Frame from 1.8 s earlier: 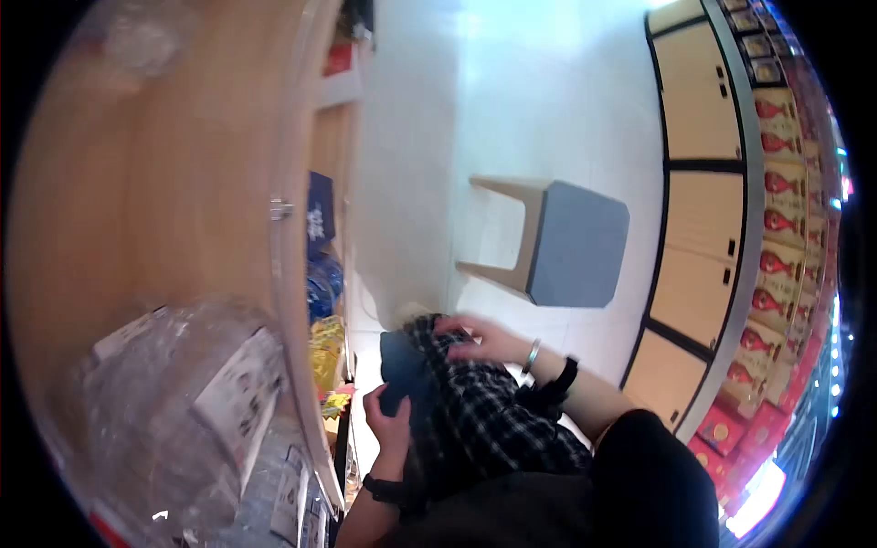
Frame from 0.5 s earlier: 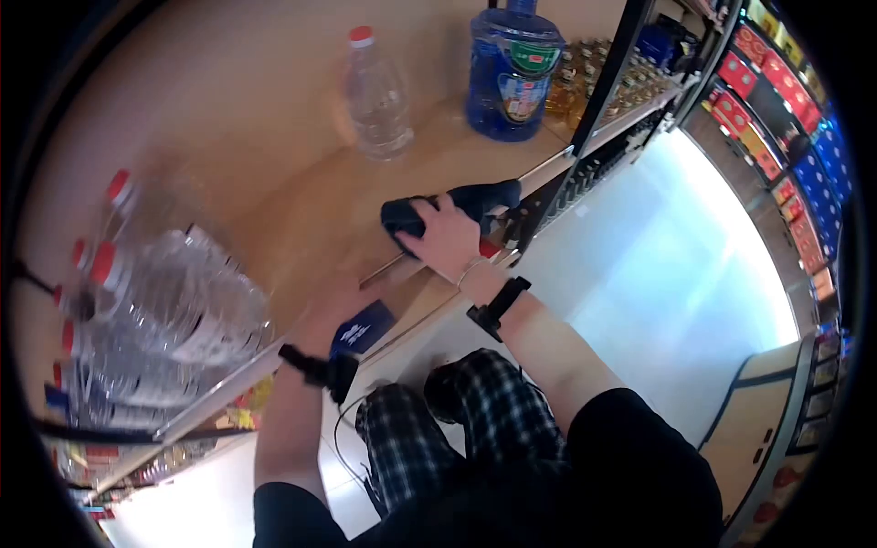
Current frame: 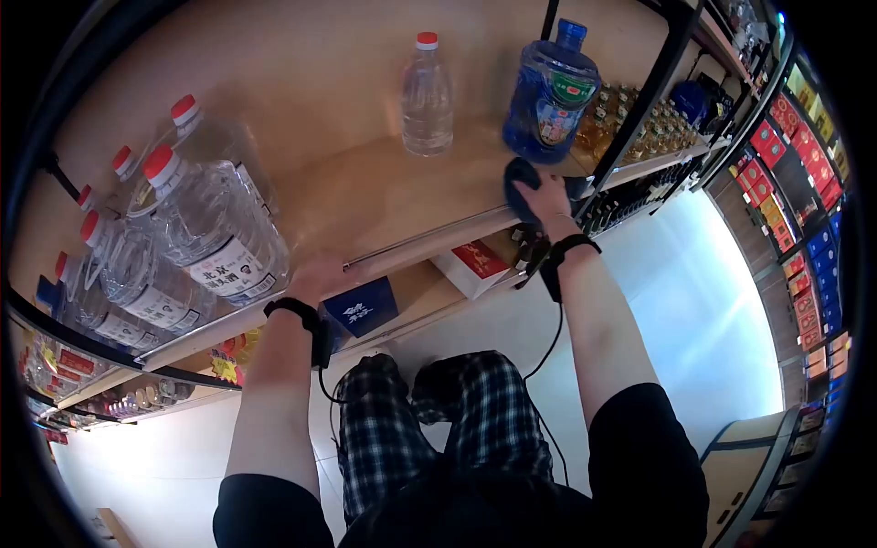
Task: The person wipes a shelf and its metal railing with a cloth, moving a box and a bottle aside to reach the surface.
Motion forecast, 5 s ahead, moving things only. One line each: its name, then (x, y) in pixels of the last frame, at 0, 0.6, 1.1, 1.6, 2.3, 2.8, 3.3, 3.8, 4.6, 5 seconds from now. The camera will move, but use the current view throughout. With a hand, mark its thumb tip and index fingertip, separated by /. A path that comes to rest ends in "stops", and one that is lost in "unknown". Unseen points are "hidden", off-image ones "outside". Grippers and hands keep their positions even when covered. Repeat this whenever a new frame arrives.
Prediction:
dark blue cloth: (528, 189) (442, 213) (522, 184) (445, 216) (497, 190) (437, 221) (431, 220) (433, 219) (486, 191) (421, 227)
left hand: (358, 267)/(339, 269) (358, 266)/(340, 261) (365, 264)/(358, 258) (356, 267)/(333, 268) (367, 262)/(346, 261) (356, 270)/(340, 264) (355, 266)/(337, 267) stops
right hand: (513, 184)/(534, 170) (389, 239)/(398, 212) (511, 183)/(528, 169) (392, 236)/(407, 208) (486, 190)/(508, 174) (390, 233)/(407, 209) (390, 230)/(407, 204) (391, 233)/(409, 207) (476, 189)/(496, 177) (369, 236)/(389, 214)

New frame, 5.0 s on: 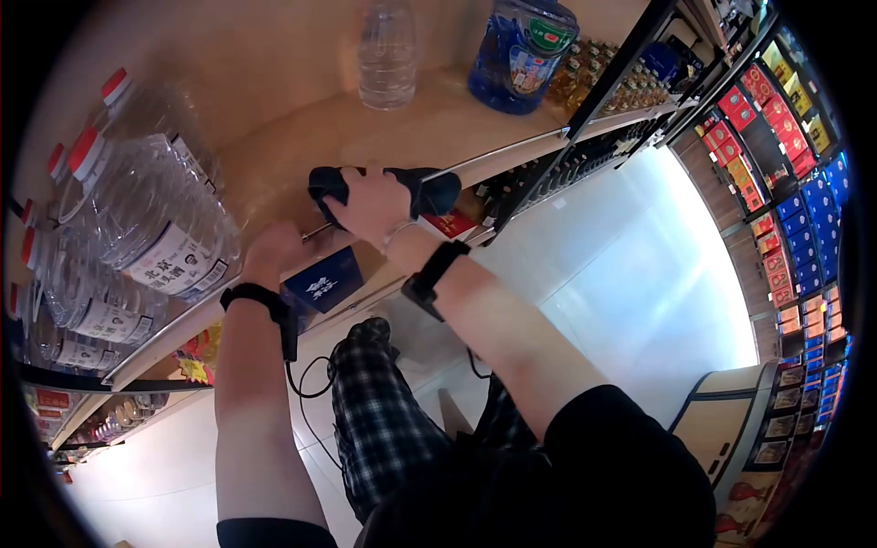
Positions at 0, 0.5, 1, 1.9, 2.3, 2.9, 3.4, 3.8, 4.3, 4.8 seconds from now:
dark blue cloth: (388, 186) (457, 143) (374, 192) (371, 198) (472, 144) (373, 197) (437, 162) (378, 193) (437, 163) (394, 189)
right hand: (329, 202)/(350, 174) (449, 141)/(471, 127) (327, 208)/(346, 180) (325, 208)/(346, 186) (463, 132)/(484, 126) (356, 188)/(376, 173) (423, 156)/(444, 143) (365, 183)/(387, 170) (419, 158)/(445, 145) (384, 173)/(406, 163)

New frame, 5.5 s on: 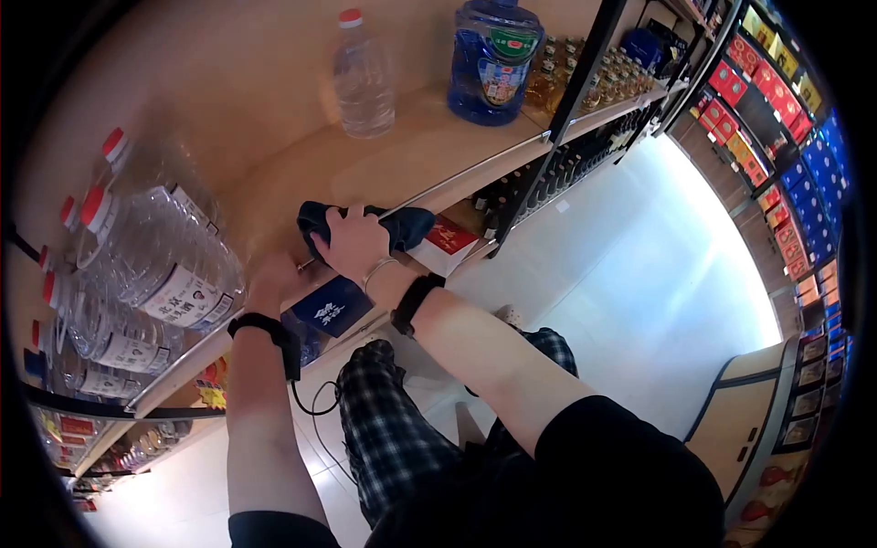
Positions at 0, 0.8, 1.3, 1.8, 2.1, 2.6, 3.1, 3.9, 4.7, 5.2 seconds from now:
dark blue cloth: (367, 226) (392, 205) (429, 186) (398, 206) (360, 228) (435, 176) (353, 229) (375, 223) (443, 173) (370, 229)
right hand: (316, 237)/(338, 217) (359, 206)/(384, 189) (419, 170)/(442, 163) (369, 202)/(394, 185) (335, 225)/(356, 209) (424, 166)/(448, 157) (325, 230)/(344, 213) (337, 221)/(360, 204) (435, 160)/(457, 151) (318, 232)/(340, 214)

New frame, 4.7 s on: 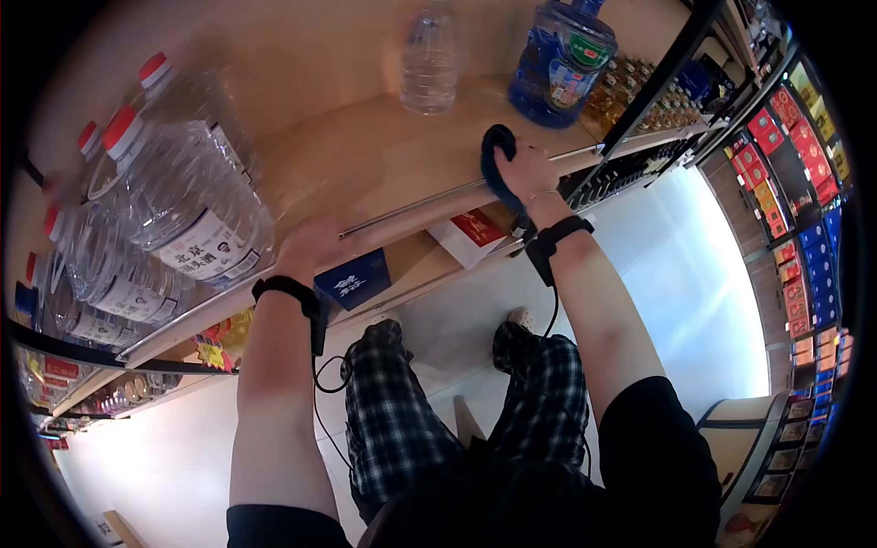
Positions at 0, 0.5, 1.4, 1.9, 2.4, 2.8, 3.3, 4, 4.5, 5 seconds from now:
dark blue cloth: (502, 164) (423, 207) (484, 173) (407, 207) (472, 177) (495, 172) (422, 204) (493, 170) (436, 197) (437, 190)
right hand: (497, 150)/(518, 145) (369, 200)/(394, 185) (466, 164)/(491, 158) (375, 198)/(398, 183) (469, 162)/(488, 157) (488, 156)/(510, 151) (387, 197)/(412, 184) (490, 154)/(513, 147) (403, 190)/(427, 175) (432, 177)/(455, 168)

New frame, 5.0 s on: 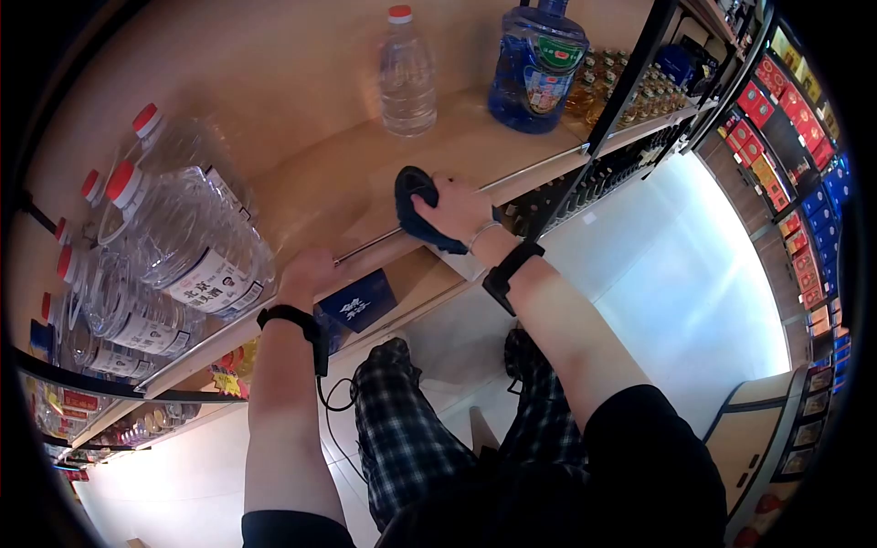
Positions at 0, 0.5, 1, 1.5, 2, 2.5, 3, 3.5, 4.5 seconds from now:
dark blue cloth: (423, 210) (484, 179) (455, 199) (402, 222) (443, 197) (445, 196) (445, 196) (421, 215) (489, 179)
left hand: (345, 266)/(327, 268) (347, 265)/(329, 265) (344, 265)/(338, 255) (345, 264)/(325, 267) (350, 263)/(327, 262) (345, 302)/(331, 274) (349, 290)/(338, 234) stops
right hand: (417, 198)/(439, 187) (480, 164)/(501, 156) (436, 191)/(457, 181) (379, 217)/(399, 201) (438, 184)/(458, 176) (439, 186)/(460, 178) (437, 186)/(459, 177) (393, 208)/(418, 195) (485, 164)/(506, 156)

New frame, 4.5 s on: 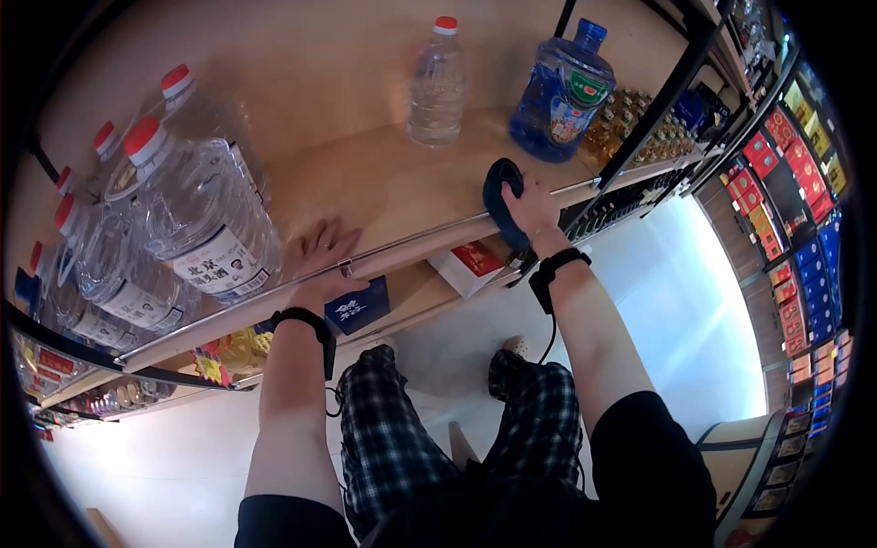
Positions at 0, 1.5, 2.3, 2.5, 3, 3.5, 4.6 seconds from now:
dark blue cloth: (506, 200) (489, 205) (438, 227) (438, 225) (478, 210) stops
right hand: (504, 185)/(525, 180) (487, 189)/(507, 183) (420, 217)/(441, 209) (429, 213)/(450, 202) (474, 198)/(494, 188) stops

